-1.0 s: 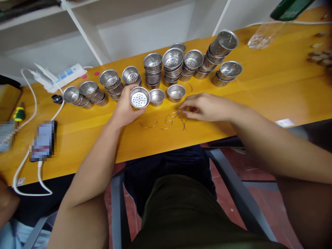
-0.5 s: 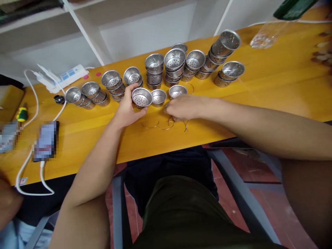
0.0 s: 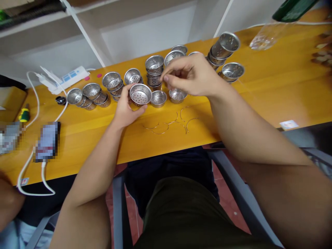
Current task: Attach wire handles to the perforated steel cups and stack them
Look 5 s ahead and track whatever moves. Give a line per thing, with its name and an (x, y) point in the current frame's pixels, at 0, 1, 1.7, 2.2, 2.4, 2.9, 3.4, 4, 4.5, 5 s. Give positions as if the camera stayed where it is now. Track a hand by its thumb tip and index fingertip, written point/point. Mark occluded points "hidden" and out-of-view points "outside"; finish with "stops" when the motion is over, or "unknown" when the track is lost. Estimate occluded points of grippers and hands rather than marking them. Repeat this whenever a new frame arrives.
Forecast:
perforated steel cup: (141, 95) (140, 95) (143, 99) (145, 102) (145, 102) (145, 101) (139, 100) (140, 101) stops
curved wire handle: (162, 84) (155, 79) (152, 90) (151, 94) (151, 94) (148, 94) (144, 101) (145, 102) stops
left hand: (146, 111)/(136, 86) (151, 110)/(138, 83) (153, 112)/(141, 88) (155, 115)/(144, 93) (156, 116)/(144, 93) (156, 118)/(143, 92) (147, 111)/(141, 93) (149, 115)/(141, 92) (149, 115)/(140, 90) (152, 113)/(142, 90)
right hand: (161, 83)/(164, 86) (151, 79)/(151, 78) (149, 92)/(145, 91) (147, 96)/(143, 96) (147, 96)/(144, 95) (148, 97)/(144, 92) (146, 107)/(146, 103) (147, 110)/(147, 104) (143, 113)/(147, 104) (144, 114)/(148, 106)

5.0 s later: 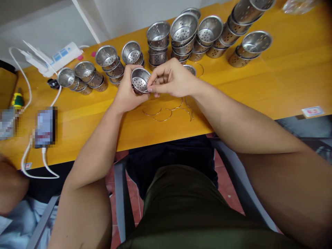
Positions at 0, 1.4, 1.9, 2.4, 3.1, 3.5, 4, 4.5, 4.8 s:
perforated steel cup: (141, 80) hidden (270, 29) (267, 30) stops
perforated steel cup: (160, 80) (160, 80) (160, 80) (149, 86) (147, 85) (146, 82) (140, 80) (143, 78) (142, 78)
curved wire handle: (187, 96) (187, 96) (187, 96) (187, 96) (189, 102) (188, 87) (161, 61) (154, 72) (154, 74)
left hand: (153, 98)/(141, 71) (150, 96)/(140, 67) (156, 102)/(156, 76) (152, 99)/(146, 88) (155, 98)/(145, 67) (155, 97)/(143, 64) (153, 93)/(140, 70) (153, 93)/(144, 68) (154, 91)/(145, 66)

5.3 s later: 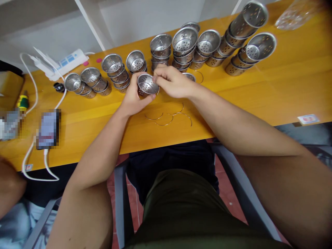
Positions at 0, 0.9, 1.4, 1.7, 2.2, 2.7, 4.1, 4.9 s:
perforated steel cup: (148, 84) (143, 84) (145, 87) (144, 85) (144, 84) (142, 81) (272, 39) (266, 39)
curved wire handle: (155, 80) (151, 79) (149, 87) (149, 86) (149, 84) (147, 80) hidden hidden
left hand: (157, 98)/(148, 73) (151, 97)/(145, 76) (153, 104)/(146, 77) (153, 101)/(145, 75) (153, 101)/(146, 74) (151, 97)/(141, 70) (151, 98)/(144, 75) (151, 99)/(146, 77)
right hand: (146, 78)/(159, 84) (147, 84)/(149, 81) (150, 92)/(151, 89) (147, 93)/(151, 89) (146, 94)/(152, 90) (147, 86)/(147, 85) (246, 61)/(271, 37) (244, 57)/(252, 38)

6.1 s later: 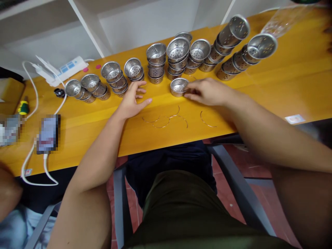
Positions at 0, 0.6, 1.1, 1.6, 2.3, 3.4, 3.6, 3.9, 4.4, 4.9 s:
perforated steel cup: (179, 87) (145, 92) (140, 88) (140, 88) (139, 91) (140, 90) (139, 90) (139, 91) stops
curved wire handle: (205, 122) (205, 122) (203, 116) (199, 102) (143, 73) (149, 81) (148, 81) (146, 84) (144, 90) (142, 92)
left hand: (151, 103)/(145, 84) (153, 105)/(145, 81) (148, 100)/(139, 79) (148, 99)/(140, 79) (150, 102)/(139, 81) (148, 100)/(142, 80) (149, 100)/(142, 80) (153, 104)/(143, 80) (149, 100)/(145, 85) (151, 103)/(143, 83)
right hand: (184, 96)/(180, 93) (178, 109)/(174, 102) (208, 118)/(211, 121) (200, 110)/(204, 107) (140, 75)/(146, 78) (149, 83)/(146, 83) (149, 82)/(145, 83) (145, 83)/(141, 81) (140, 91)/(144, 92) (141, 98)/(146, 94)

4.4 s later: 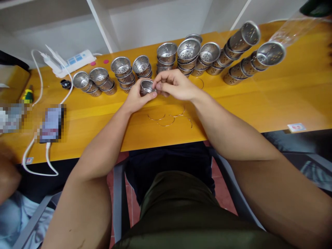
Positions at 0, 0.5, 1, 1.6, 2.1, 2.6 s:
perforated steel cup: (147, 87) (147, 88) (147, 87) (148, 87) (148, 86) (107, 62)
left hand: (156, 98)/(152, 82) (157, 101)/(150, 80) (156, 99)/(149, 79) (155, 100)/(150, 79) (155, 99)/(148, 76) (127, 81)/(88, 42)
right hand: (148, 88)/(152, 89) (149, 94)/(154, 91) (148, 94)/(154, 90) (150, 95)/(154, 92) (151, 97)/(148, 93) (159, 70)/(156, 67)

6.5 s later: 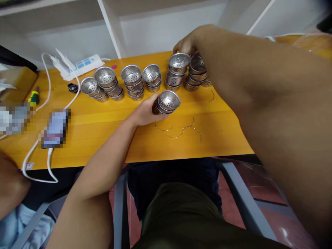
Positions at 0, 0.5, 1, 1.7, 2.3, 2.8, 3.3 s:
short stack of steel cups: (167, 103) (166, 103) (159, 100) (158, 93) (159, 92) (161, 94) (159, 96)
perforated steel cup: hidden (185, 20) (194, 90) (188, 90) (188, 89) (205, 94) hidden
perforated steel cup: hidden (178, 34) (184, 99) (181, 97) (181, 98) (184, 96) (184, 96)
left hand: (166, 117)/(165, 99) (164, 117)/(164, 95) (163, 110)/(159, 90) (167, 102)/(156, 86) (166, 102)/(158, 83) (169, 105)/(159, 86) (166, 107)/(159, 88)

